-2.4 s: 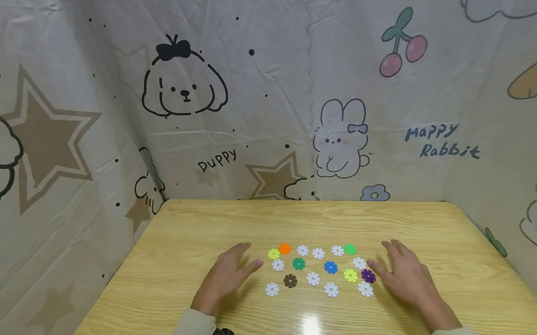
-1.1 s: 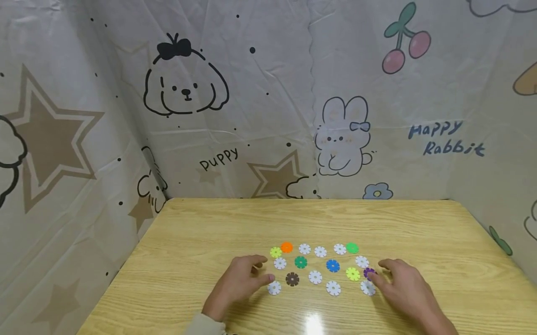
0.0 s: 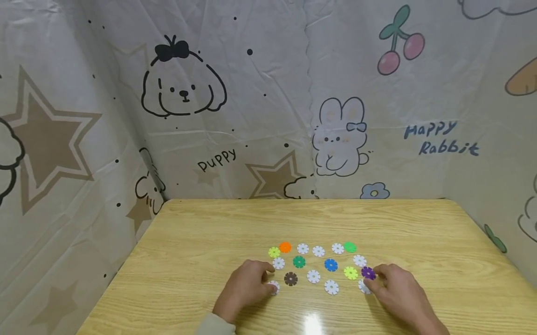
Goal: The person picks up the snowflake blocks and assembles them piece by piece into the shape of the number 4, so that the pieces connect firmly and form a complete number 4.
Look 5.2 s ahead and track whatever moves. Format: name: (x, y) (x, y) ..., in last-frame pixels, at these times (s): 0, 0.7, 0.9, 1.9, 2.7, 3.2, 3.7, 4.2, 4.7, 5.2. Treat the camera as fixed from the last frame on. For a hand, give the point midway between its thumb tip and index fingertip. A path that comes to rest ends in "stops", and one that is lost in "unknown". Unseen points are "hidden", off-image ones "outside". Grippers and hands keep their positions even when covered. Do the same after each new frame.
white snowflake block: (274, 287) (274, 287) (274, 287) (276, 288) (283, 286) (289, 283) (296, 281) (300, 280) (305, 280) (307, 280)
white snowflake block: (364, 287) (365, 285) (365, 285) (368, 285) (365, 288) (359, 285) (346, 279) (331, 277) (326, 276) (320, 276)
left hand: (276, 279) (273, 286) (274, 286) (277, 285) (283, 286) (289, 282) (297, 280) (302, 280) (308, 280) (308, 280)
right hand: (365, 273) (363, 283) (363, 283) (364, 283) (363, 285) (358, 283) (345, 276) (331, 273) (325, 273) (320, 274)

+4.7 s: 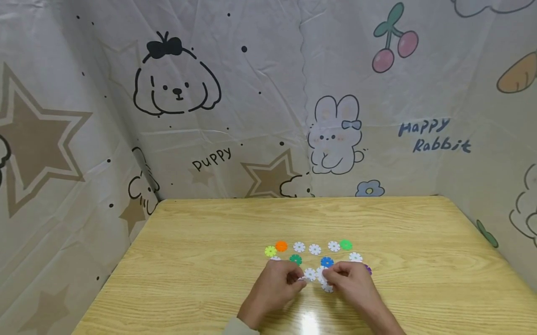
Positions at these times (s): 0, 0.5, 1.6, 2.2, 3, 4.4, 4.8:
white snowflake block: (302, 278) (304, 279) (303, 278) (302, 280) (293, 276) (289, 279) (290, 280)
white snowflake block: (322, 274) (316, 275) (313, 278) (311, 279) (303, 276) (298, 278) (299, 280)
left hand: (304, 278) (305, 278) (305, 278) (303, 278) (296, 277) (290, 280) (291, 282)
right hand: (321, 272) (317, 272) (314, 276) (312, 277) (321, 270) (323, 282) (325, 282)

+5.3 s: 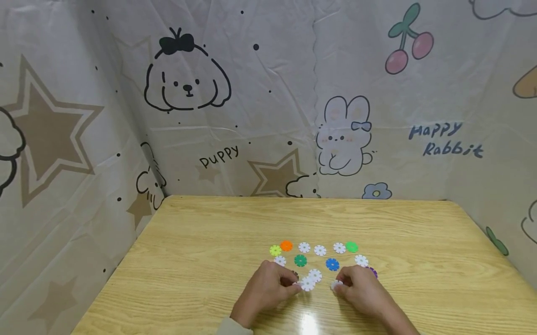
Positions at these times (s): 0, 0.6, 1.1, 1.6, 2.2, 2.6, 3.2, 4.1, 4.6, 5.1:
white snowflake block: (298, 283) (300, 284) (301, 284) (301, 283) (296, 282) (294, 282) (283, 281) stops
white snowflake block: (307, 284) (310, 284) (311, 284) (310, 283) (306, 283) (303, 283) (292, 279) stops
white snowflake block: (336, 286) (331, 280) (326, 279) (323, 277) (316, 277) (312, 276) (301, 274) stops
left hand: (300, 286) (301, 286) (302, 287) (301, 287) (298, 285) (295, 286) (285, 284) stops
right hand: (331, 284) (327, 278) (321, 276) (318, 275) (312, 277) (309, 275) (311, 269) stops

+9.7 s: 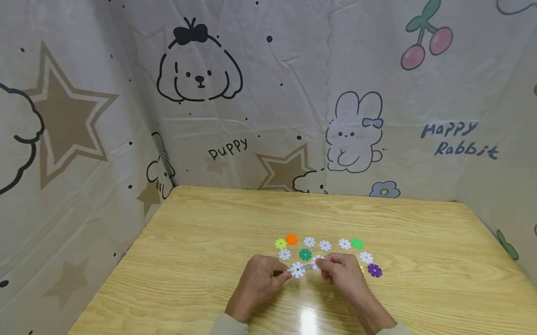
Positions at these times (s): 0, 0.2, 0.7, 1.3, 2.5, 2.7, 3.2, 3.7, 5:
white snowflake block: (297, 270) (298, 269) (301, 268) hidden (271, 281) (269, 281) (268, 282) (269, 281) (280, 282)
white snowflake block: (307, 266) (308, 265) (311, 262) hidden hidden hidden hidden hidden (285, 277)
white snowflake block: (316, 262) (316, 262) (318, 260) (305, 263) (282, 262) (281, 263) (280, 265) (282, 265) (291, 269)
left hand: (290, 272) (290, 272) (293, 271) (298, 266) (277, 267) (275, 268) (273, 268) (275, 269) (286, 272)
right hand: (316, 263) (316, 262) (317, 260) (305, 263) (294, 263) (292, 265) (295, 272) (297, 269) (302, 258)

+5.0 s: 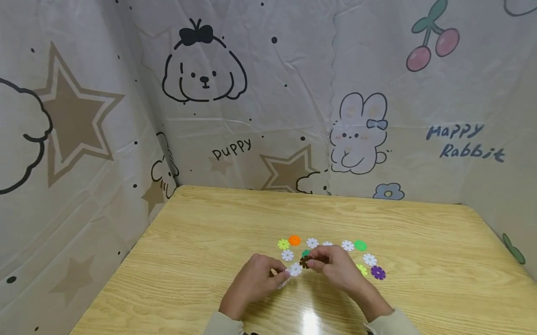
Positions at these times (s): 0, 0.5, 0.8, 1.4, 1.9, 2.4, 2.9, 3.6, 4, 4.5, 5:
right hand: (305, 259) (308, 262) (309, 263) (311, 262) (309, 257) (317, 251) (326, 250) (335, 253) (335, 259) stops

